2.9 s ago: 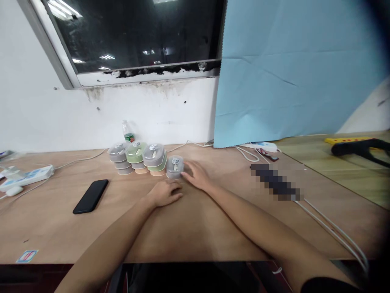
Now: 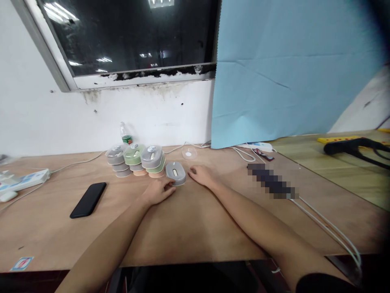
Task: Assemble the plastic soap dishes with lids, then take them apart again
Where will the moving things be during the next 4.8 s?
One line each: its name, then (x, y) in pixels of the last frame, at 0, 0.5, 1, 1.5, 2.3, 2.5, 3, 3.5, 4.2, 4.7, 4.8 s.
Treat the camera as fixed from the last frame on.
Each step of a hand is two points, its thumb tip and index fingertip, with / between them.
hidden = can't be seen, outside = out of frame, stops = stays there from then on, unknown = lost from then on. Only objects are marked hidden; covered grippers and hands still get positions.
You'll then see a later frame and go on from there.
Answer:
gray soap dish body: (175, 173) (175, 171) (178, 166) (211, 149) (208, 153) (210, 155) (202, 153) (198, 153) stops
left hand: (174, 189)/(176, 182) (172, 186)/(172, 175) (171, 183)/(168, 168) (173, 187)/(173, 179) (174, 188)/(174, 180) (174, 188)/(175, 180) (175, 189)/(175, 181) (175, 189)/(175, 183) (175, 190)/(175, 182) (174, 189)/(175, 185) (176, 190)/(178, 187)
right hand: (189, 172)/(189, 172) (182, 184)/(179, 173) (184, 173)/(184, 169) (212, 151)/(214, 156) (209, 157)/(213, 160) (215, 155)/(218, 155) (205, 160)/(205, 157) (197, 161)/(198, 155) (184, 165)/(186, 161) (188, 166)/(185, 160) (186, 185)/(182, 174)

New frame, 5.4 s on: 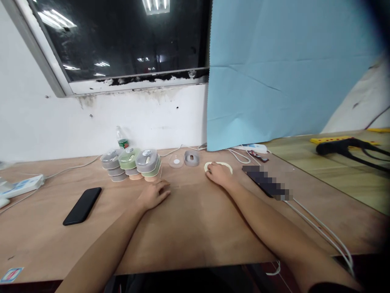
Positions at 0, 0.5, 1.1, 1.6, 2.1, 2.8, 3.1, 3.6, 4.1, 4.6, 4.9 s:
cream soap dish tray: (218, 168) (205, 159) stops
clear plastic lid: (147, 157) (147, 157) (147, 157) (147, 157) (145, 156) (179, 173) (175, 177) (185, 167) (174, 158) stops
gray soap dish body: (147, 164) (147, 164) (147, 164) (147, 164) (145, 163) (181, 179) (176, 183) (175, 184) (177, 184) (177, 184) (177, 179)
right hand: (209, 171)/(210, 171) (206, 167)/(208, 165) (179, 167)/(192, 151) (176, 163)/(181, 150) (141, 173)/(148, 149) (183, 189)/(182, 169) (180, 191)/(177, 173) (192, 165)/(195, 173) (178, 164)/(180, 169) (179, 186)/(178, 171) (179, 187)/(178, 176)

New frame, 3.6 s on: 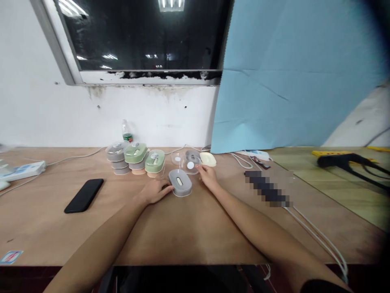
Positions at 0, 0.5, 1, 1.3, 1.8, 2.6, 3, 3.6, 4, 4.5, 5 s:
clear plastic lid: (191, 166) (180, 157) stops
gray soap dish body: (180, 182) (182, 182) (182, 183) (182, 178) (188, 167) (176, 162) (195, 151) (194, 155) stops
left hand: (175, 187)/(174, 189) (176, 188)/(175, 188) (175, 190)/(175, 188) (175, 190)/(174, 185) (175, 187)/(174, 170) (179, 180)/(179, 178) (180, 188)/(180, 181) (181, 191)/(182, 184) stops
right hand: (198, 165)/(200, 173) (183, 163)/(184, 168) (184, 185)/(183, 170) (184, 186)/(183, 175) (203, 169)/(193, 175) (183, 181)/(180, 180) (200, 161)/(197, 161) (201, 160)/(199, 160) (203, 161)/(198, 159) (198, 160)/(196, 157) (182, 162)/(181, 162)

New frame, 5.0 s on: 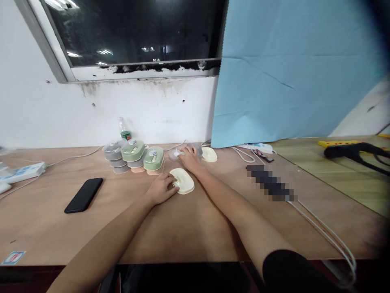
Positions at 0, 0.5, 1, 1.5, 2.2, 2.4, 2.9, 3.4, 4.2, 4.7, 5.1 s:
cream soap dish tray: (182, 181) (182, 180) (181, 179) (203, 146) (208, 151) stops
clear plastic lid: (154, 155) (154, 155) (154, 155) (154, 155) (154, 155) (154, 155) (154, 155) (154, 154) (181, 177) (172, 174) (181, 155)
green soap dish body: (154, 160) (154, 160) (154, 160) (154, 160) (154, 160) (154, 160) (154, 160) (155, 160) (182, 183) (176, 187) (176, 187)
left hand: (178, 188)/(179, 181) (178, 188)/(179, 181) (176, 186)/(175, 175) (175, 186)/(171, 168) (176, 188)/(176, 175) (175, 186)/(174, 176) (166, 176)/(167, 171) (156, 170)/(154, 157) (181, 201)/(182, 183) (172, 194)/(167, 168) (164, 174)/(156, 159)
right hand: (180, 158)/(178, 158) (182, 158)/(179, 155) (187, 191)/(183, 183) (207, 159)/(206, 156) (214, 157)/(212, 153) (213, 158)/(212, 153) (213, 157)/(212, 153) (206, 158)/(203, 159) (183, 174)/(181, 167) (176, 160)/(172, 158) (184, 147)/(184, 135)

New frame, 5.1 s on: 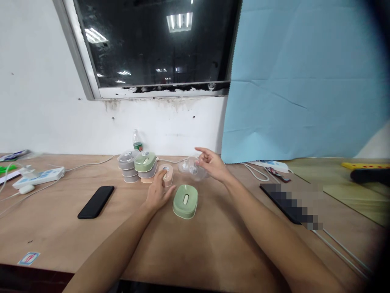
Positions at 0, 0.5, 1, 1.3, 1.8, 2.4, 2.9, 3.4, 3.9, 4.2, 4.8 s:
clear plastic lid: (192, 168) (186, 164) stops
green soap dish body: (185, 201) (185, 201) (186, 200) (186, 201) (186, 204) (183, 195) (185, 192) (180, 184) (206, 161) (207, 158) (201, 160)
left hand: (174, 187)/(167, 170) (179, 193)/(177, 176) (183, 198)/(183, 183) (184, 199)/(184, 186) (184, 216)/(185, 194) (183, 207)/(181, 182) (182, 215)/(180, 180) (178, 191)/(177, 183) (186, 204)/(185, 188) (186, 204)/(186, 191) (186, 203)/(186, 192)
right hand: (195, 161)/(195, 149) (187, 163)/(179, 160) (186, 169)/(179, 165) (185, 171)/(179, 166) (195, 188)/(190, 183) (191, 207)/(186, 185) (193, 197)/(189, 183) (195, 185)/(192, 179) (214, 169)/(217, 165) (214, 164)/(218, 161) (211, 162)/(213, 160)

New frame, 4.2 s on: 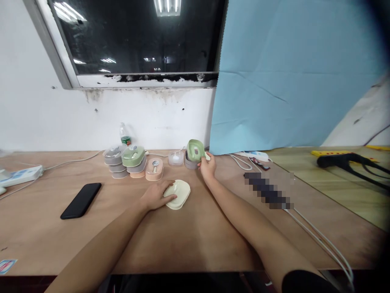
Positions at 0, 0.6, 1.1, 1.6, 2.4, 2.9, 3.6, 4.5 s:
cream soap dish tray: (177, 195) (178, 194) (178, 194) (178, 195) (178, 194) (178, 195) (178, 192) (218, 148)
left hand: (176, 197)/(175, 184) (175, 196)/(176, 185) (176, 196)/(176, 185) (176, 196)/(176, 186) (175, 197)/(176, 186) (176, 197)/(176, 186) (177, 208)/(178, 187) (163, 180)/(161, 170)
right hand: (202, 157)/(206, 153) (200, 154)/(202, 152) (201, 155)/(205, 152) (201, 155)/(206, 152) (195, 159)/(195, 156) (198, 161)/(192, 157) (195, 160)/(192, 155) (222, 154)/(218, 156)

